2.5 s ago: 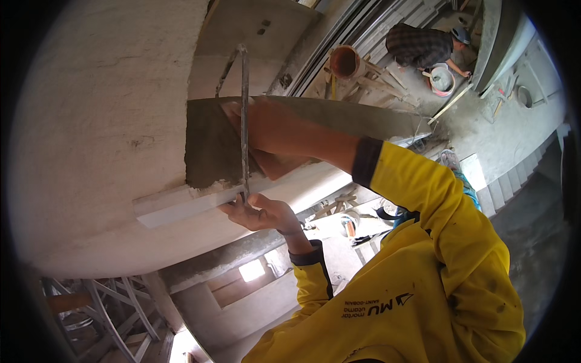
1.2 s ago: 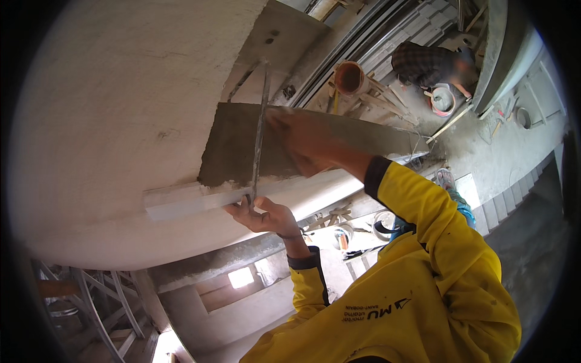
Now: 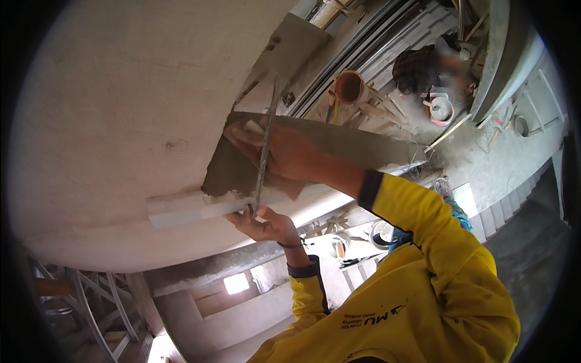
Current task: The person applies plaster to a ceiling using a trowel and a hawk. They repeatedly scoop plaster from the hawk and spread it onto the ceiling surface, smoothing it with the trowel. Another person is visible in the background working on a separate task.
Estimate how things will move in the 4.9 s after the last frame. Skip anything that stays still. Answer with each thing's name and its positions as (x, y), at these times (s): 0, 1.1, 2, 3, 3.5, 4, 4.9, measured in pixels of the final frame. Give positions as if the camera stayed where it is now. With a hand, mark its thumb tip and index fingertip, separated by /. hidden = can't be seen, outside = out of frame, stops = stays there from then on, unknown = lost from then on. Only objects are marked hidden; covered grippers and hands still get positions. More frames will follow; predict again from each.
reddish-brown plastering float: (268, 159) (381, 169) (420, 182) (430, 187) (431, 188) (443, 165) (310, 173)
left hand: (253, 209)/(240, 207) (240, 206)/(230, 204) (245, 202)/(217, 206) (244, 202)/(236, 203) (245, 202)/(222, 204) (249, 201)/(223, 203) (257, 207)/(229, 207)
right hand: (263, 155)/(245, 136) (371, 160)/(364, 139) (422, 171)/(420, 163) (433, 178)/(430, 165) (434, 178)/(431, 166) (440, 155)/(437, 155) (316, 175)/(287, 160)

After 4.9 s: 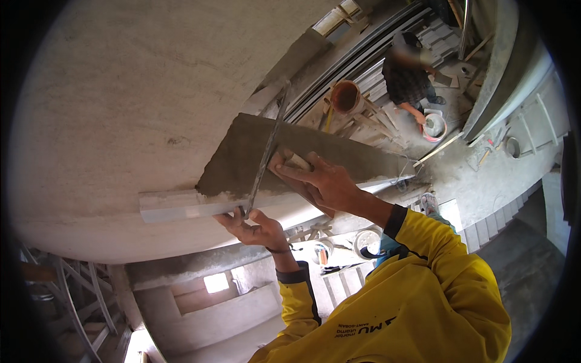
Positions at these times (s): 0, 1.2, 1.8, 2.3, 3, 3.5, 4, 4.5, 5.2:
reddish-brown plastering float: (304, 181) (312, 169) (303, 164) (301, 162) (303, 161) (299, 163) (295, 164) (306, 159) (301, 172)
left hand: (250, 211)/(221, 208) (248, 211)/(235, 205) (259, 205)/(243, 204) (261, 204)/(246, 204) (261, 205)/(244, 204) (260, 205)/(244, 204) (257, 207)/(240, 201) (256, 206)/(230, 202) (253, 206)/(236, 205)
right hand: (310, 184)/(284, 167) (306, 172)/(288, 141) (298, 168)/(259, 161) (312, 156)/(251, 160) (308, 161)/(253, 158) (305, 162)/(257, 159) (299, 164)/(250, 162) (315, 162)/(276, 149) (304, 167)/(249, 163)

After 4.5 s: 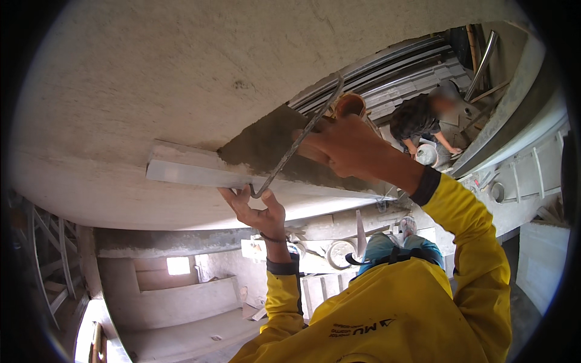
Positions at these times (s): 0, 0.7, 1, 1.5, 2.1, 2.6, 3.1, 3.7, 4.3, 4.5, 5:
reddish-brown plastering float: (325, 152) (320, 163) (350, 169) (309, 162) (324, 152) (302, 144) (273, 160) (288, 139) (287, 163) (296, 141) (285, 162)
left hand: (265, 189)/(235, 179) (261, 188)/(240, 183) (259, 187)/(241, 182) (258, 190)/(238, 184) (255, 190)/(237, 185) (252, 193)/(238, 187) (253, 194)/(238, 188) (256, 188)/(239, 182) (251, 191)/(238, 185) stops
right hand: (332, 157)/(299, 135) (321, 159)/(273, 141) (347, 166)/(323, 125) (302, 159)/(289, 134) (311, 146)/(301, 121) (283, 144)/(271, 120) (269, 156)/(247, 131) (285, 140)/(266, 114) (280, 156)/(262, 131) (285, 140)/(269, 114) (277, 152)/(260, 123)

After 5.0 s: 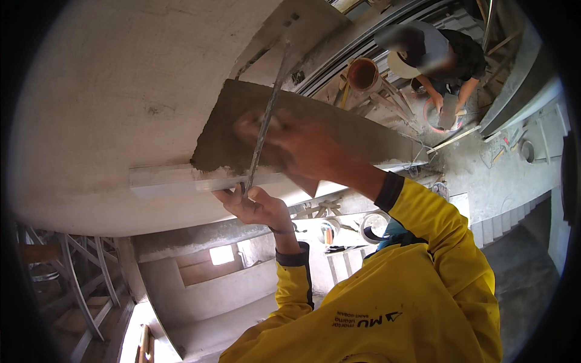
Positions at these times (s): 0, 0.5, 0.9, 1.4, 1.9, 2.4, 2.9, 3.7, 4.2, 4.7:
reddish-brown plastering float: (278, 152) (261, 128) (260, 121) (273, 146) (267, 131) (256, 153) (269, 137) (279, 135) (269, 142) (271, 141)
right hand: (269, 143)/(243, 118) (254, 121)/(229, 97) (251, 120)/(231, 89) (268, 136)/(241, 114) (259, 134)/(233, 110) (259, 153)/(227, 139) (261, 148)/(233, 135) (283, 150)/(252, 147) (285, 155)/(254, 155) (279, 155)/(252, 154)

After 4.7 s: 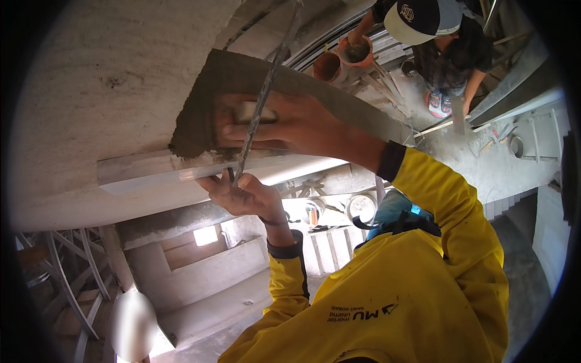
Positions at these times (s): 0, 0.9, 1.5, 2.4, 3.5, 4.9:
reddish-brown plastering float: (259, 123) (323, 134) (289, 144) (315, 116) (279, 108) (268, 102)
right hand: (268, 138)/(238, 138) (310, 134)/(289, 116) (292, 147)/(263, 123) (304, 112)/(288, 85) (271, 104)/(248, 82) (267, 113)/(236, 83)

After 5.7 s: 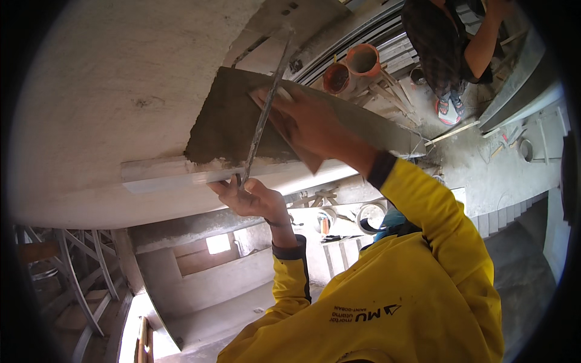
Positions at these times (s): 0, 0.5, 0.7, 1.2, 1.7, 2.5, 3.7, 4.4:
reddish-brown plastering float: (289, 127) (258, 140) (261, 127) (259, 141) (242, 118) (252, 118) (309, 130) (287, 133)
left hand: (246, 183)/(232, 177) (242, 183)/(233, 177) (245, 183)/(234, 177) (244, 180)/(233, 175) (245, 182)/(224, 174) (239, 183)/(229, 176) (239, 184)/(215, 172) (237, 183)/(208, 177)
right hand: (279, 127)/(254, 98) (252, 131)/(230, 105) (250, 117)/(226, 92) (249, 124)/(228, 98) (246, 119)/(224, 87) (248, 113)/(239, 91) (297, 123)/(288, 95) (287, 129)/(276, 102)

